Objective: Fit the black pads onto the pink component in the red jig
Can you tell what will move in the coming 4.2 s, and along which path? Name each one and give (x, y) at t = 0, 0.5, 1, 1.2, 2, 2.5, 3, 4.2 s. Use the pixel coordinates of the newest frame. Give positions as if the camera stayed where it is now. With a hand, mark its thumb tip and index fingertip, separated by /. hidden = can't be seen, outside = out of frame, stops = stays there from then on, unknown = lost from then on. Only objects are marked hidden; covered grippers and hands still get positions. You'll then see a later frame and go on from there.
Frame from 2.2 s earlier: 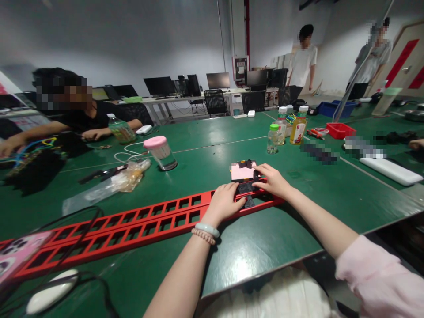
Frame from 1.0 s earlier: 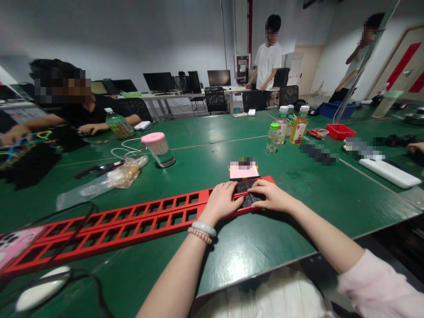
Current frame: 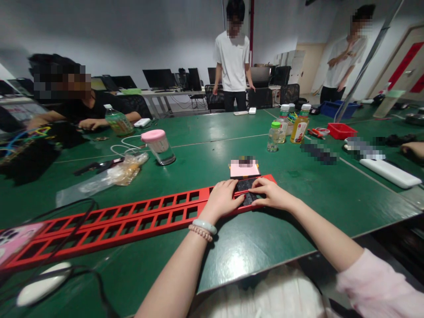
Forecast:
small black pad: hidden hidden hidden hidden (241, 162) (240, 164) (243, 163) (258, 194)
left hand: (244, 196)/(240, 182) (243, 196)/(240, 182) (244, 195)/(240, 182) (244, 195)/(240, 182) (243, 197)/(240, 184) (242, 198)/(238, 185) (242, 198)/(239, 186) (246, 197)/(248, 188)
right hand: (253, 205)/(247, 193) (253, 198)/(247, 193) (253, 197)/(249, 197) (253, 198)/(248, 198) (246, 170)/(239, 163) (239, 168)/(237, 164) (243, 167)/(240, 165) (260, 203)/(250, 189)

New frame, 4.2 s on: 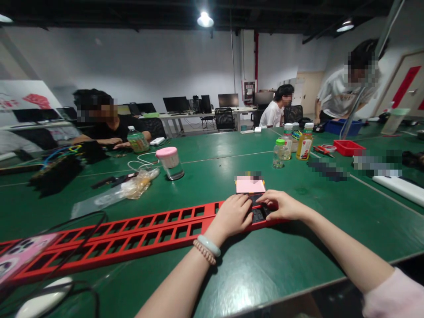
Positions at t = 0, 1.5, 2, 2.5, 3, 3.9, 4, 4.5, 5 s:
left hand: (252, 213)/(254, 203) (258, 227)/(264, 224) (258, 228)/(264, 224) (258, 228)/(265, 224) (258, 227)/(265, 223) (256, 228)/(265, 224) (257, 229)/(265, 223) (256, 231)/(266, 224) (258, 232)/(267, 224)
right hand: (267, 220)/(256, 204) (266, 222)/(267, 215) (269, 221)/(267, 215) (268, 218)/(267, 218) (267, 218)/(267, 217) (265, 203)/(265, 205) (266, 193)/(264, 193) (257, 180)/(252, 177) (259, 179)/(258, 176)

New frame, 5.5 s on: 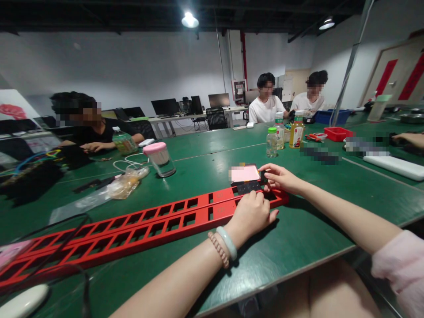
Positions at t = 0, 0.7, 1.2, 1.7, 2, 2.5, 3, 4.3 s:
small black pad: (264, 178) (264, 182) (266, 189) (266, 191) (265, 192) stops
left hand: (277, 213)/(264, 206) (259, 211)/(264, 201) stops
right hand: (265, 175)/(260, 171) (268, 185)/(260, 180) (268, 199)/(261, 188) (270, 200)/(262, 188) (270, 201)/(263, 189) (269, 203)/(264, 193) (269, 202)/(264, 193) (267, 199)/(264, 198)

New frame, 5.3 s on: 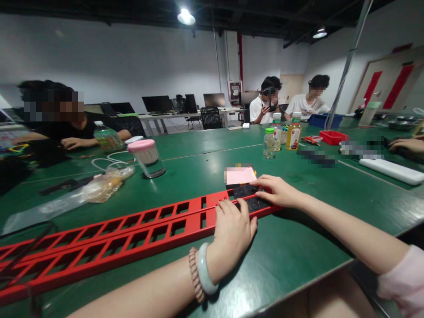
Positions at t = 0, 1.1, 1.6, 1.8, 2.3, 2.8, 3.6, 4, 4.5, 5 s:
bunch of black pads: (244, 191) (232, 177) stops
left hand: (252, 217)/(238, 200) (251, 219)/(239, 211) (251, 217)/(239, 210) (247, 219)/(230, 206) (247, 218)/(224, 204) (248, 220)/(224, 205) (252, 220)/(225, 206) (239, 223)/(226, 213) (237, 224)/(230, 202) (237, 225)/(231, 200)
right hand: (258, 196)/(250, 187) (233, 184)/(239, 173) (238, 194)/(243, 180) (237, 207)/(250, 195) (232, 212)/(246, 197) (235, 175)/(239, 171) (243, 181)/(235, 170) (244, 181)/(234, 169) (240, 182)/(236, 173) (241, 178)/(240, 164)

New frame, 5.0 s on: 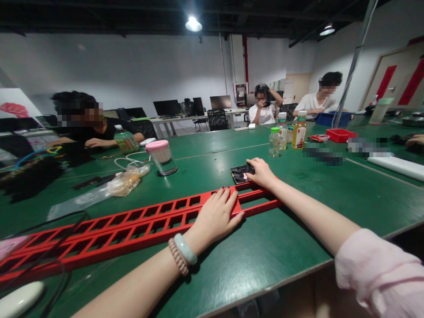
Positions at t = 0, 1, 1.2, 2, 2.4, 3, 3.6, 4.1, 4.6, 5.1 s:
small black pad: (250, 170) (243, 186) (242, 187) (242, 187) (242, 188) (241, 189) (240, 189) (240, 188) stops
right hand: (248, 174)/(246, 161) (246, 192)/(238, 182) (245, 193)/(238, 182) (244, 192)/(238, 184) (244, 192)/(238, 185) (245, 191)/(243, 193) (241, 196)/(243, 194) (239, 188)/(238, 185) (238, 188)/(237, 182) (243, 180)/(239, 179)

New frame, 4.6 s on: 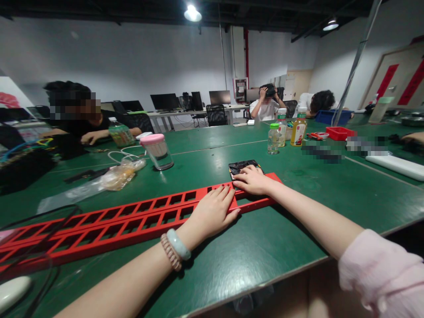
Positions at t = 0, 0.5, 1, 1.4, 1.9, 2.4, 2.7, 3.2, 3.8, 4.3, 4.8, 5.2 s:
right hand: (235, 184)/(233, 178) (240, 177)/(236, 175) (243, 180)/(239, 176) (243, 182)/(241, 176) (242, 181)/(242, 179) (242, 180)/(243, 180) (245, 179)/(244, 178) (243, 177)/(244, 177) stops

